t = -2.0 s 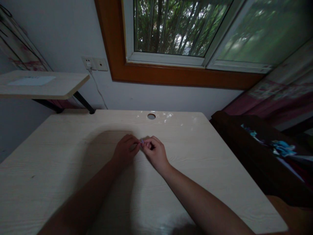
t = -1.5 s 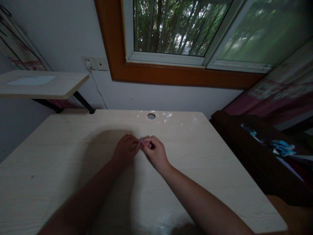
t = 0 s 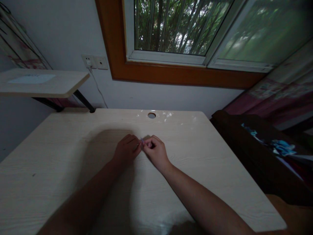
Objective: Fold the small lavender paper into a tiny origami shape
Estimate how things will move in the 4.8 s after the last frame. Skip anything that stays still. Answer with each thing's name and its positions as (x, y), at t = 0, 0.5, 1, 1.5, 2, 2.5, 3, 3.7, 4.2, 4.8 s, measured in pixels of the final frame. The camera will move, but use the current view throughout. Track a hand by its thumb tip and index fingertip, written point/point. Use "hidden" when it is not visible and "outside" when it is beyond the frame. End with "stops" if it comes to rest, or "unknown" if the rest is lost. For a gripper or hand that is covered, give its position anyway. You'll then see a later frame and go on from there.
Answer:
right hand: (144, 144)/(144, 146) (143, 143)/(142, 144) (143, 143)/(142, 144) (142, 142)/(143, 144) (143, 141)/(143, 143) (145, 140)/(144, 142) (145, 140)/(144, 141) (144, 142)/(144, 140) (144, 142)/(147, 135) (143, 143)/(146, 137)

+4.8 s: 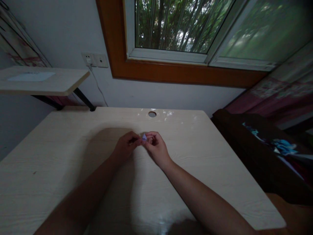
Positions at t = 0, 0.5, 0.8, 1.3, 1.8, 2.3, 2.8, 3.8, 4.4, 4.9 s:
left hand: (141, 141)/(139, 142) (141, 141)/(139, 143) (140, 141)/(139, 143) (141, 140)/(139, 143) (140, 140)/(139, 141) (140, 140)/(139, 141) (140, 140)/(139, 142) (137, 137)/(137, 138) (140, 141)/(138, 142) (135, 136)/(135, 138)

